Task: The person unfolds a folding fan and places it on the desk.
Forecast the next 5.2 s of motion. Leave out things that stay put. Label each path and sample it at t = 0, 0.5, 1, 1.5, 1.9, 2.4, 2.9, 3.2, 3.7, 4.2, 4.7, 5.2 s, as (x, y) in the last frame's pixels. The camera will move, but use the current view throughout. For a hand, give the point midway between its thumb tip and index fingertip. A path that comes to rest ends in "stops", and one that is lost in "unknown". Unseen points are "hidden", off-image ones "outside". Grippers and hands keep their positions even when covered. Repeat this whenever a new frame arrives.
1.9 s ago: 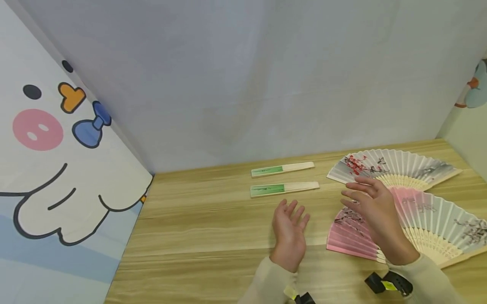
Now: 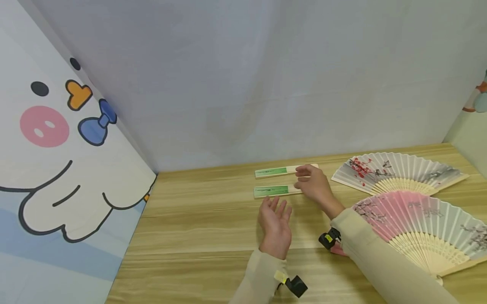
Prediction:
green folding fan: (288, 190) (288, 190) (288, 192) (288, 194) (287, 192) (290, 195) (294, 195) (296, 193) (297, 191) (298, 186) (300, 183) (302, 181)
left hand: (263, 196) (261, 196) (265, 197) (273, 195) (276, 191) (281, 192) (283, 192) (283, 191) (281, 191) (278, 192) (275, 194) (272, 195)
right hand: (290, 176) (285, 185) (288, 188) (287, 193) (283, 192) (287, 192) (292, 192) (294, 191) (298, 189) (306, 184) (312, 183) (317, 183)

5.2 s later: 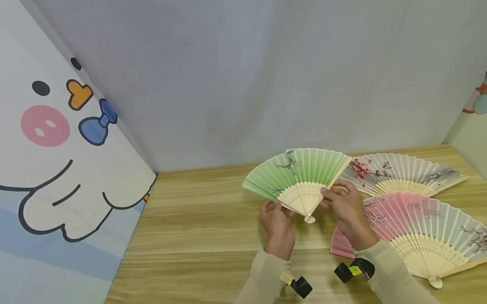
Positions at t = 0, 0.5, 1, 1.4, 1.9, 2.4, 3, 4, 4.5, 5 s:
green folding fan: (301, 182) (302, 180) (303, 178) (303, 179) (303, 179) (300, 187) (299, 204) stops
left hand: (272, 195) (270, 196) (268, 198) (266, 200) (265, 204) (261, 209) (258, 218) (253, 222) (252, 214) (257, 200)
right hand: (317, 184) (322, 185) (325, 187) (326, 189) (327, 193) (323, 200) (318, 210) (320, 212) (331, 207) (321, 189)

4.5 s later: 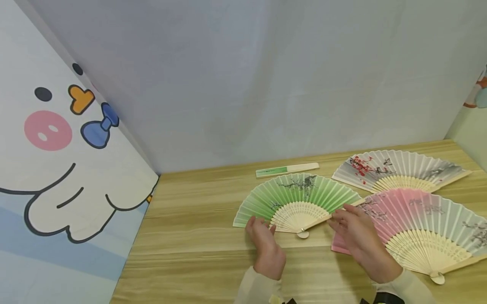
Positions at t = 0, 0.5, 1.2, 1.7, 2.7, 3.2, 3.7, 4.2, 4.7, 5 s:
left hand: (253, 213) (258, 199) (263, 192) (264, 188) (267, 183) (267, 182) (268, 181) (274, 178) (274, 173) (276, 171)
right hand: (332, 205) (321, 187) (303, 165) (296, 160) (286, 159) (287, 163) (288, 165) (287, 162) (280, 165) (277, 171)

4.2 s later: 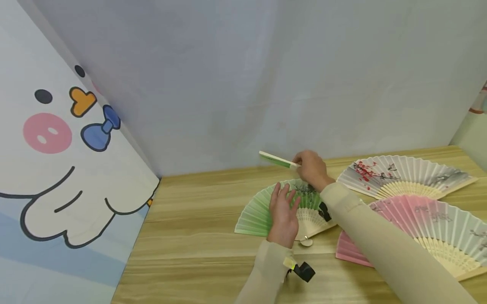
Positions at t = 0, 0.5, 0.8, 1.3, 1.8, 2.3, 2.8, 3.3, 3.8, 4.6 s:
green folding fan: (293, 166) (287, 170) (284, 176) (290, 184) (297, 190) (300, 189) (301, 184) (302, 181) (303, 178) (303, 175)
left hand: (277, 182) (277, 178) (279, 176) (285, 184) (289, 190) (291, 193) (286, 191) (283, 192) (279, 193) (275, 193)
right hand: (290, 166) (282, 169) (280, 175) (286, 182) (294, 187) (300, 187) (308, 184) (312, 183) (318, 181) (322, 183)

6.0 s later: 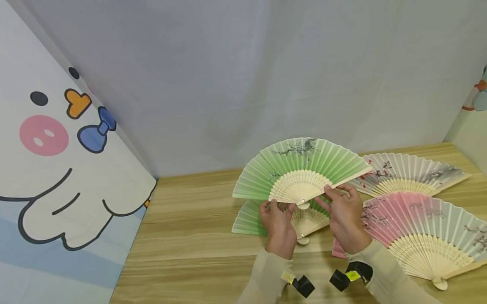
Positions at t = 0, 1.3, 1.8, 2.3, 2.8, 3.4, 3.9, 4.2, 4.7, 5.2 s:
green folding fan: (300, 171) (276, 171) (248, 177) (227, 184) (211, 191) (203, 200) (201, 201) (199, 203) (197, 204) (196, 206)
left hand: (268, 195) (245, 194) (221, 200) (202, 206) (187, 212) (181, 216) (177, 222) (176, 222) unknown
right hand: (323, 184) (298, 187) (270, 189) (249, 192) (233, 198) (225, 204) (223, 207) (221, 208) (220, 208) (218, 212)

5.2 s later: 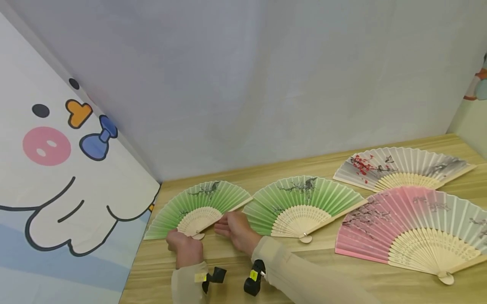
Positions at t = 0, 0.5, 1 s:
right hand: (221, 213) (226, 212) (250, 193)

